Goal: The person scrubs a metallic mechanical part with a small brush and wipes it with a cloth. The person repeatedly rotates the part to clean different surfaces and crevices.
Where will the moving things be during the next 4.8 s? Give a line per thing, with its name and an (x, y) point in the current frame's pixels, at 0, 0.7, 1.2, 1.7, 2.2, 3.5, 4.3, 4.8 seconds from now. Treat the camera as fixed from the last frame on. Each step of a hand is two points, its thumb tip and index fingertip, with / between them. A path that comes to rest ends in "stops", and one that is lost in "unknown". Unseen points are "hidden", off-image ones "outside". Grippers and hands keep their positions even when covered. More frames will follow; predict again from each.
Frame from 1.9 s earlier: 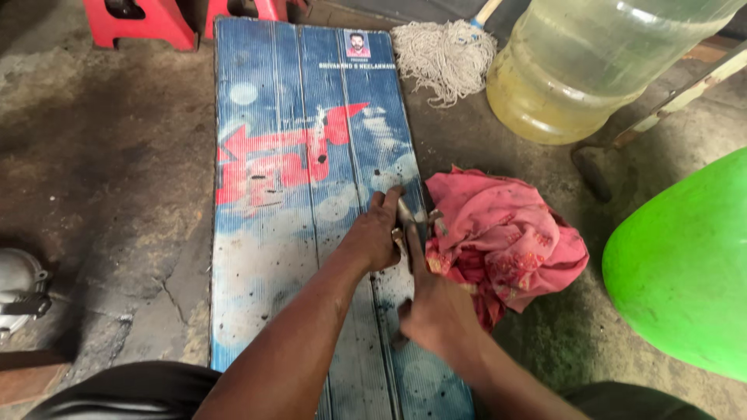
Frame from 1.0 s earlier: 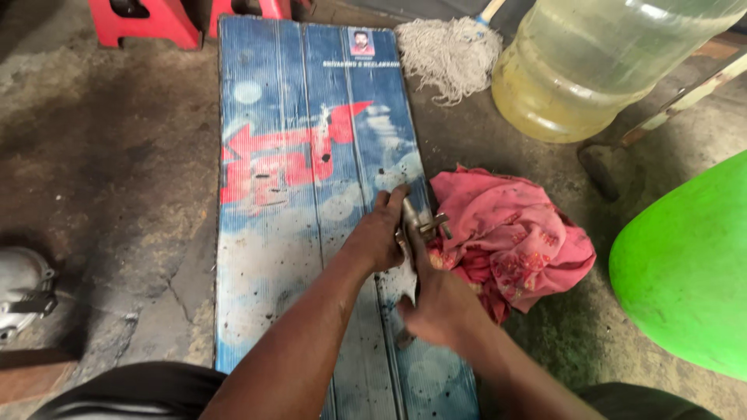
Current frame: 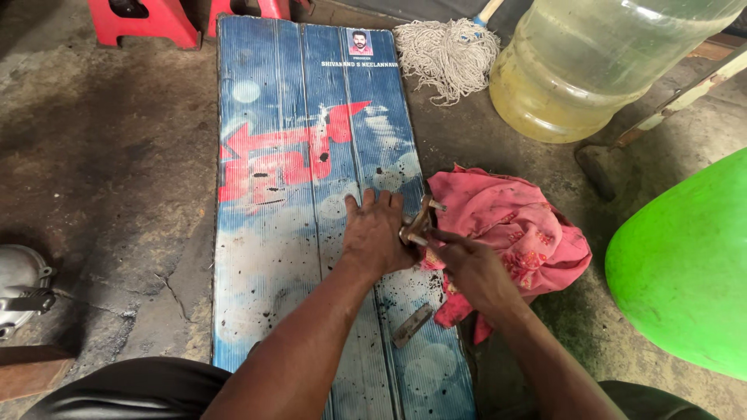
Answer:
metal wheel hub with studs: (417, 222) (417, 213) (407, 210) (416, 224) stops
dark blue-grey sandpaper piece: (434, 239) (424, 227) (418, 235) (426, 208) (427, 202) (432, 215) (429, 208) (429, 203)
left hand: (413, 257)/(395, 204) (415, 259)/(397, 238) (408, 251)/(398, 229) (412, 257)/(401, 240) stops
right hand: (446, 249)/(431, 247) (421, 231)/(430, 231) (426, 221)/(421, 218) (428, 201)/(425, 209) (431, 201)/(433, 200) (426, 224)/(424, 224) (419, 207)/(419, 209) (417, 207)/(418, 209)

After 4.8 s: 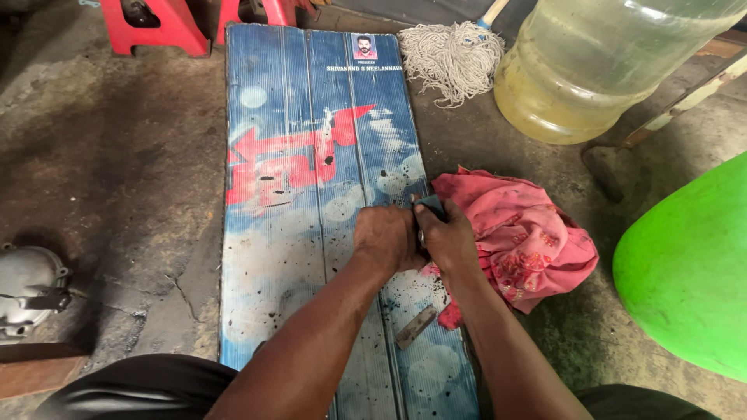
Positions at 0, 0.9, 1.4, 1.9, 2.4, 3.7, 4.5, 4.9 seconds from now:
metal wheel hub with studs: (417, 226) (416, 225) (405, 210) (415, 226) (407, 225) (417, 228) (421, 233) (413, 229)
dark blue-grey sandpaper piece: (431, 207) (427, 204) (416, 221) (427, 206) (427, 219) (437, 195) (438, 199) (430, 218)
left hand: (420, 259)/(401, 242) (420, 257)/(398, 238) (412, 251)/(389, 233) (423, 265)/(409, 229) (422, 261)/(402, 250) (423, 270)/(403, 250) (420, 277)/(389, 254) (426, 268)/(404, 247)
right hand: (420, 210)/(420, 213) (425, 201)/(424, 205) (409, 221)/(418, 220) (421, 210)/(425, 209) (420, 215)/(425, 216) (432, 192)/(419, 211) (437, 202)/(428, 218) (423, 211)/(413, 211)

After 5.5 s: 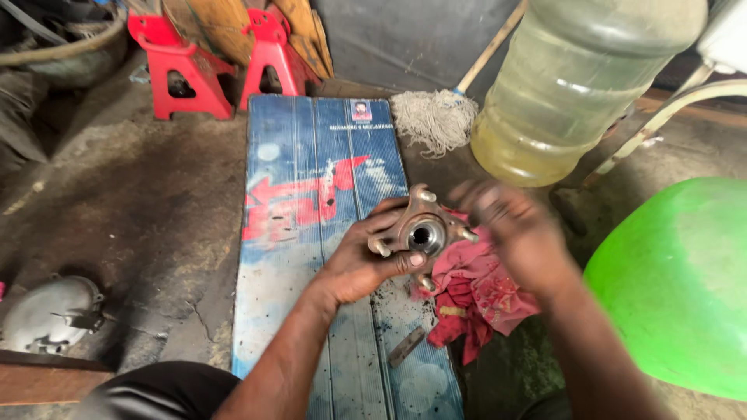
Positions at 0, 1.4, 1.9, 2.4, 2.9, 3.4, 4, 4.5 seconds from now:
metal wheel hub with studs: (423, 234) (425, 276) (433, 300) (426, 292) (407, 275) (417, 280) (402, 265) (414, 281)
dark blue-grey sandpaper piece: hidden (465, 250) (460, 245) (451, 237) (468, 274) (456, 249) (453, 244) (447, 244)
left hand: (426, 267)/(429, 219) (415, 221)/(442, 251) (440, 254)/(452, 268) (433, 248)/(441, 261) (412, 241)/(423, 246) (428, 251)/(423, 259) (404, 232)/(398, 229) (421, 251)/(418, 256)
right hand: (496, 192)/(475, 197) (454, 250)/(474, 253) (467, 245)/(457, 246) (446, 234)/(447, 247) (465, 255)/(434, 236) (450, 251)/(430, 243) (442, 242)/(427, 232) (443, 240)/(428, 231)

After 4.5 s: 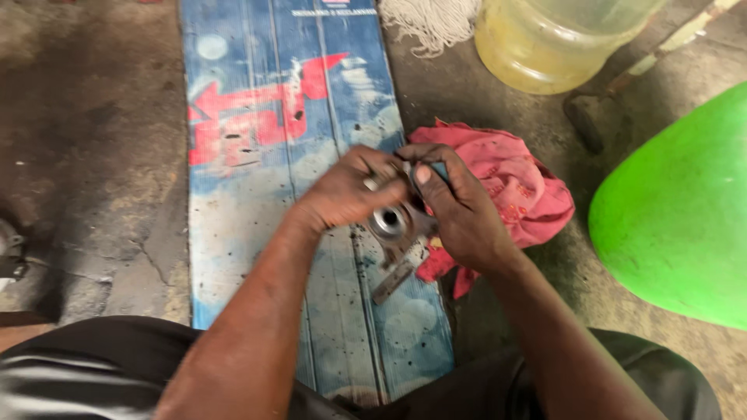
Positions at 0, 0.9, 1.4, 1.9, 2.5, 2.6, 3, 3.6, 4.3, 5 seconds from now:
dark blue-grey sandpaper piece: (432, 175) (459, 181) (459, 187) (460, 194) (467, 215) (467, 212) (478, 223) (470, 210) (470, 198) (466, 188)
left hand: (402, 185)/(398, 190) (409, 178)/(397, 187) (407, 187)/(412, 187) (405, 176)/(414, 178) (404, 166)/(413, 171) (409, 172)/(418, 171) (402, 169)/(414, 170) (403, 170)/(413, 175) (396, 157)/(404, 153) (395, 152)/(418, 159)
right hand: (428, 171)/(410, 161) (442, 178)/(416, 169) (486, 158)/(459, 165) (439, 183)/(448, 188) (460, 201)/(444, 197) (451, 198)/(445, 199) (462, 209)/(460, 205) (460, 204)/(446, 196) (451, 206)/(433, 183) (435, 203)/(433, 181)

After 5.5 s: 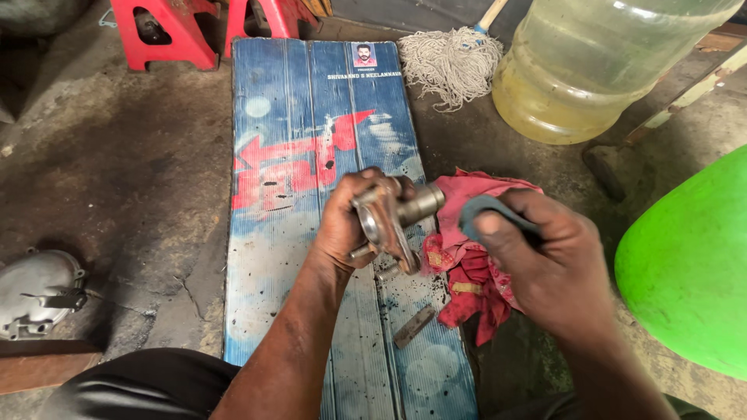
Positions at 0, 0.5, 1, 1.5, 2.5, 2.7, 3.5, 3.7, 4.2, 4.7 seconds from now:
metal wheel hub with studs: (388, 224) (413, 213) (413, 222) (390, 213) (395, 245) stops
dark blue-grey sandpaper piece: (488, 216) (474, 270) (465, 202) (445, 235) (410, 291) stops
flat metal scraper blade: (413, 327) (413, 327) (413, 327) (394, 334) (403, 231) (396, 237) (399, 227) (396, 230) (404, 230) (404, 229)
left hand: (372, 175)/(392, 184) (392, 167)/(412, 184) (389, 171)/(421, 186) (358, 174)/(377, 190) (404, 220)/(395, 222) (408, 221)/(391, 215) (406, 222)/(394, 225) (406, 226)/(394, 228) (412, 223)/(393, 216) (409, 221)/(395, 221)
right hand: (469, 226)/(464, 223) (461, 274)/(474, 278) (463, 210)/(468, 214) (420, 334)/(405, 322) (428, 245)/(427, 237) (429, 253)/(424, 245) (430, 254)/(426, 253) (431, 254)/(428, 254) (433, 258)/(427, 253) (427, 255)/(428, 257)

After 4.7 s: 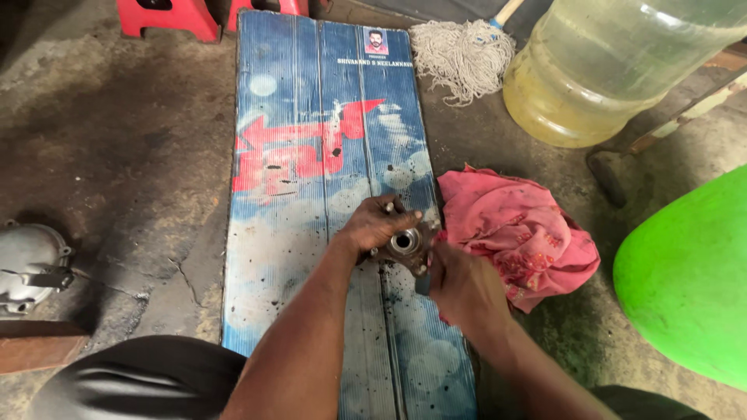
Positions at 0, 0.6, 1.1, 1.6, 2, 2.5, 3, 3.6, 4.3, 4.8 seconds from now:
flat metal scraper blade: (433, 224) (431, 224) (433, 236) (426, 228) (431, 240) (431, 224) (432, 244) (433, 232) (431, 243) (429, 232)
left hand: (422, 215)/(405, 213) (421, 209)/(394, 199) (405, 209)/(409, 209) (404, 212)/(413, 210) (403, 211)/(413, 207) (403, 212)/(414, 210) (406, 208)/(416, 208) (411, 211)/(419, 209) (410, 212)/(420, 211) (416, 218)/(426, 216)

